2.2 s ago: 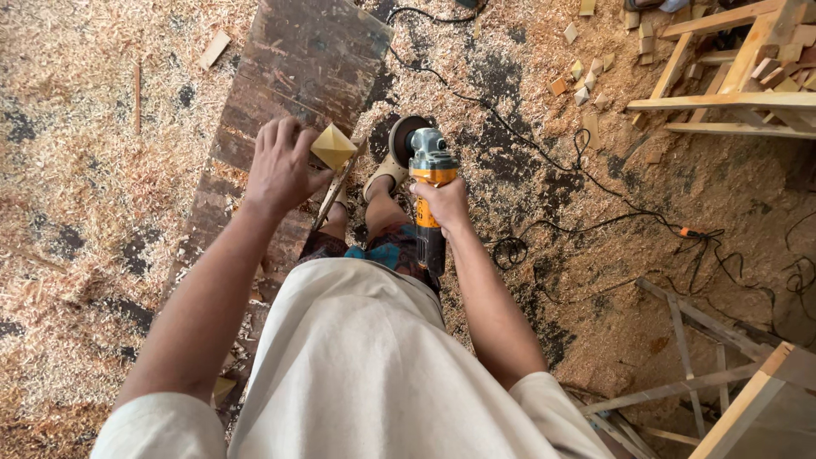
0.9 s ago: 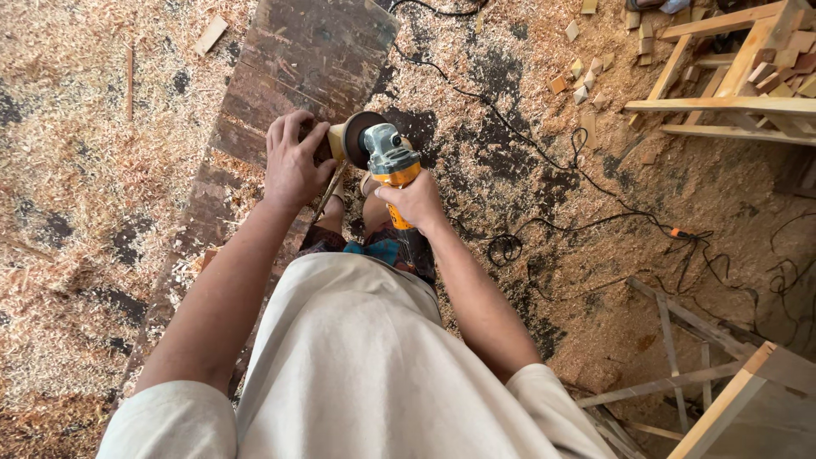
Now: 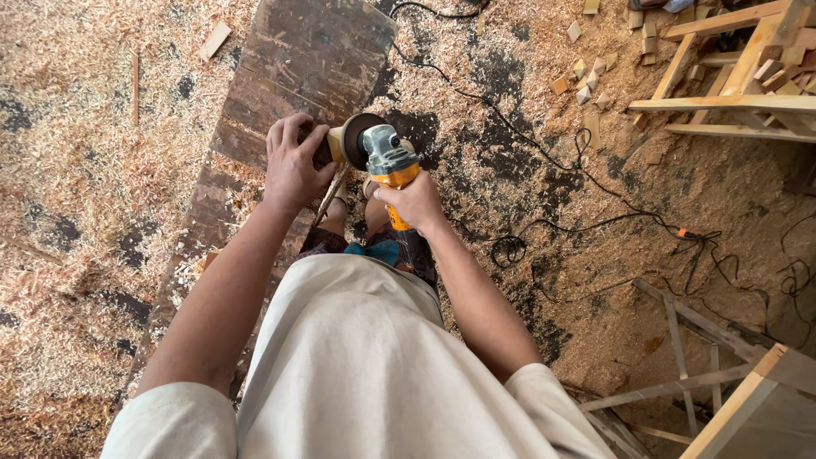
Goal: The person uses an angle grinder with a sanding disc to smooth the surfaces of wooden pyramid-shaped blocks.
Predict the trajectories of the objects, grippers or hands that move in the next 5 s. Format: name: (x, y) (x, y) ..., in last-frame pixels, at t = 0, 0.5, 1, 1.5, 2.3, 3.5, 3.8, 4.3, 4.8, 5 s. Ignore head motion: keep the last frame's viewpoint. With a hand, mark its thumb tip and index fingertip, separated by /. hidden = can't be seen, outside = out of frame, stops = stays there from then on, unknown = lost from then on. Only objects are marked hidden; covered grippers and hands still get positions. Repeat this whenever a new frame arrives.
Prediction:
orange angle grinder with sanding disc: (396, 181) (402, 178) (408, 180) (418, 180) (413, 175) (431, 185) (411, 179) (412, 179) (405, 179) (406, 172)
left hand: (334, 167)/(326, 130) (335, 171)/(326, 131) (335, 169)/(325, 129) (337, 170)/(326, 130) (335, 167)/(325, 129) (341, 154)/(331, 106) (341, 162)/(333, 118) stops
right hand: (380, 193)/(383, 185) (386, 187)/(391, 181) (390, 189)/(394, 180) (400, 187)/(404, 180) (395, 183)/(400, 176) (415, 190)/(416, 180) (394, 186)/(394, 175) (396, 185)/(399, 176) (387, 185)/(391, 176) (389, 178)/(393, 171)

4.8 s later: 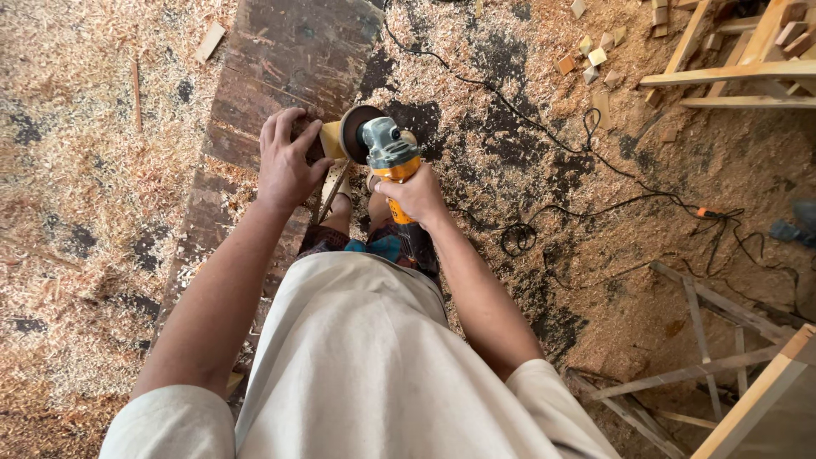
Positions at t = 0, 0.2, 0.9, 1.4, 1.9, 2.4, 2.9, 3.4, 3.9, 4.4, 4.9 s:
orange angle grinder with sanding disc: (398, 179) (400, 172) (463, 185) (442, 183) (340, 251) (315, 276) (361, 255) (387, 235) (380, 238) (374, 235) (370, 237)
wooden pyramid block: (333, 139) (334, 138) (326, 142) (289, 203) (168, 353) (164, 427) (168, 418) (168, 418) hidden hidden hidden
wooden pyramid block: hidden hidden (240, 245) (240, 245) (240, 245) (240, 245) (246, 264) (305, 176) (313, 161) (327, 169) (332, 169)
left hand: (330, 166)/(318, 124) (329, 166)/(316, 125) (336, 165)/(305, 119) (271, 216)/(270, 210) (180, 355)/(175, 353) (177, 435)/(175, 436) (228, 336)/(178, 332) (271, 245)/(253, 207) (292, 211)/(280, 171) (290, 214)/(284, 179) (293, 211)/(288, 178)
right hand: (380, 186)/(384, 176) (382, 178)/(386, 171) (445, 186)/(449, 172) (422, 191)/(424, 174) (328, 265)/(326, 250) (303, 288)/(300, 272) (345, 266)/(344, 250) (373, 245)/(372, 227) (372, 230)/(367, 223) (373, 224)/(358, 226) (368, 227)/(353, 232)

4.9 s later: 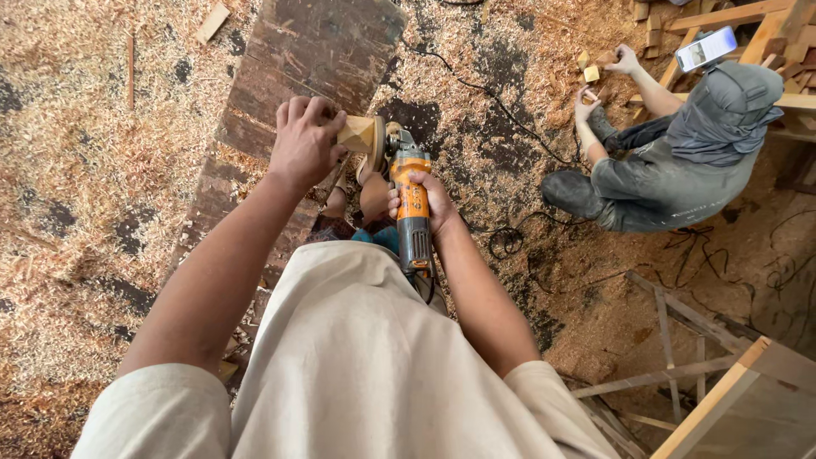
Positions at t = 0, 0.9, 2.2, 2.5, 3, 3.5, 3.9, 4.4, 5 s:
orange angle grinder with sanding disc: (411, 189) (415, 196) (442, 190) (426, 191) (406, 191) (407, 192) (408, 194) (406, 194) (439, 210)
wooden pyramid block: (357, 134) (354, 137) (320, 131) (335, 138) (346, 142) stops
left hand: (344, 152)/(343, 117) (352, 151)/(360, 120) (344, 155)/(336, 117) (344, 159)/(342, 118) (347, 159)/(354, 118) (353, 160)/(358, 118) (354, 162)/(357, 122) (352, 162)/(354, 122) (350, 173)/(338, 123)
right hand: (412, 177)/(393, 184) (420, 184)/(402, 186) (446, 178)/(426, 180) (428, 178)/(408, 177) (407, 179)/(388, 180) (411, 178)/(390, 178) (409, 184)/(389, 183) (407, 182)/(387, 178) (440, 194)/(421, 195)

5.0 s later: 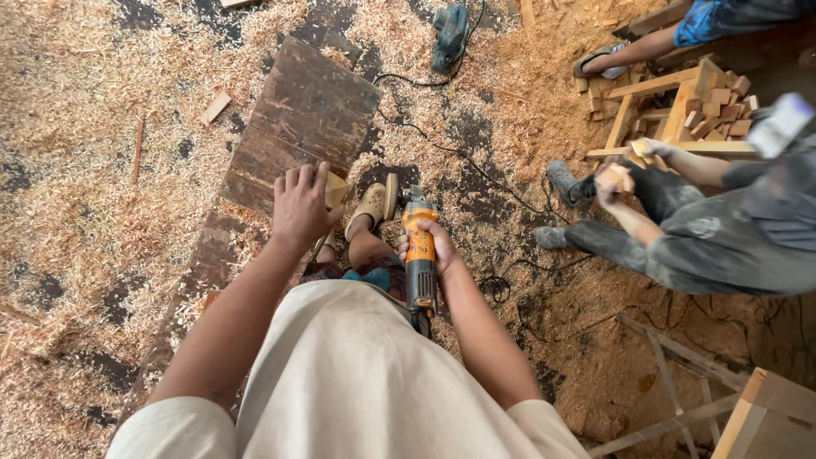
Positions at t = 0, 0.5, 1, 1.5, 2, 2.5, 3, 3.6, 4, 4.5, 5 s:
orange angle grinder with sanding disc: (420, 238) (403, 227) (392, 226) (393, 226) (393, 229) (414, 228) (400, 228) (398, 230) (398, 229) (413, 214) (425, 216)
left hand: (334, 205)/(322, 163) (335, 206)/(327, 167) (337, 199)/(334, 166) (336, 202)/(334, 169) (333, 202)/(333, 168) (337, 205)/(316, 166) (332, 203)/(332, 171) (335, 207)/(334, 175) (337, 209)/(336, 178) (340, 199)/(323, 164) (326, 197)/(332, 154)
right hand: (418, 222)/(402, 226) (403, 214)/(387, 217) (390, 214)/(376, 221) (391, 214)/(377, 221) (393, 216)/(376, 220) (414, 218)/(395, 217) (398, 215)/(382, 222) (396, 216)/(380, 224) (397, 217)/(381, 224) (403, 218)/(399, 208) (412, 218)/(410, 207)

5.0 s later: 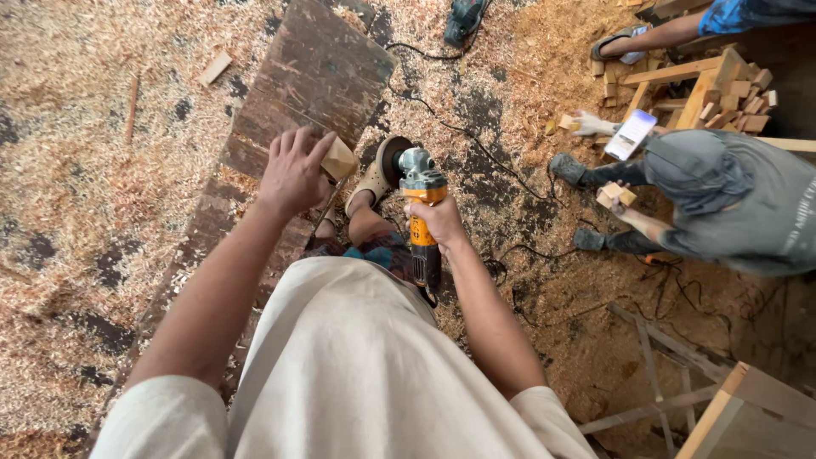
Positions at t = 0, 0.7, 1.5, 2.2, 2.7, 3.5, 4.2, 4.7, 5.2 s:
orange angle grinder with sanding disc: (423, 208) (407, 203) (415, 199) (408, 194) (400, 201) (416, 192) (404, 192) (402, 199) (417, 197)
right hand: (409, 209)/(409, 197) (390, 209)/(393, 200) (397, 203)/(401, 196) (390, 197)/(395, 189) (385, 206)/(388, 198) (399, 203)/(403, 195) (386, 199)/(391, 194) (386, 206)/(392, 199) (397, 202)/(401, 195)

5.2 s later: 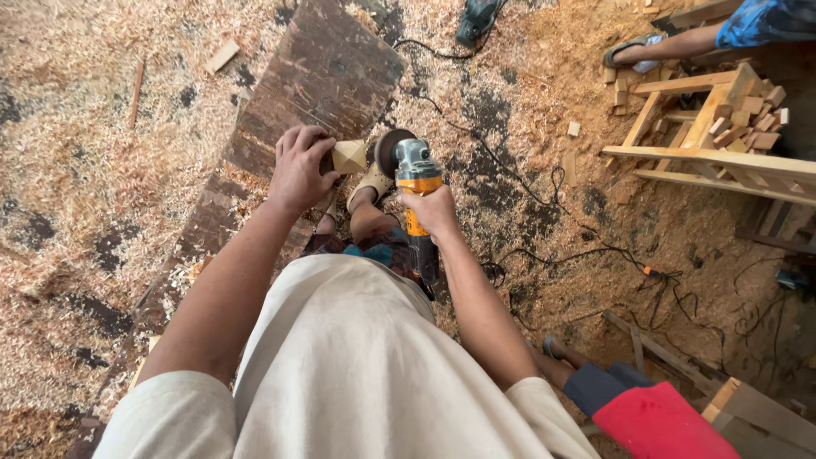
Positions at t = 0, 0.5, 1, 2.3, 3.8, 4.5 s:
orange angle grinder with sanding disc: (420, 195) (413, 188) (410, 188) (432, 210) (408, 198) (434, 214)
wooden pyramid block: (349, 156) (345, 155) (344, 153) (334, 145) (349, 152) (342, 155)
left hand: (333, 178)/(331, 143) (333, 178)/(330, 142) (333, 177)/(330, 142) (343, 163)/(314, 124) (344, 177)/(336, 138) (319, 161)/(327, 117)
right hand: (399, 199)/(403, 193) (398, 195)/(404, 189) (393, 194)/(398, 189) (417, 210)/(421, 205) (390, 201)/(392, 192) (417, 215)/(422, 208)

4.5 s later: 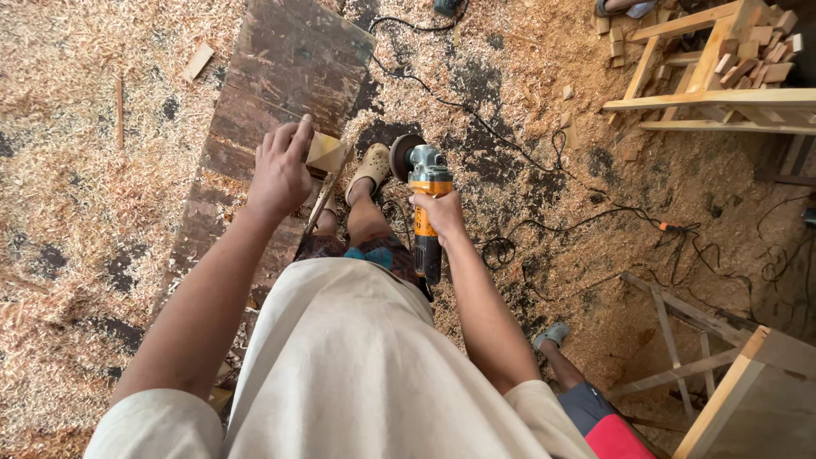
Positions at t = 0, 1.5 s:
orange angle grinder with sanding disc: (430, 199) (404, 190)
left hand: (303, 162)/(304, 116) (326, 182)/(318, 147)
right hand: (413, 203)/(417, 194) (386, 196)/(389, 189)

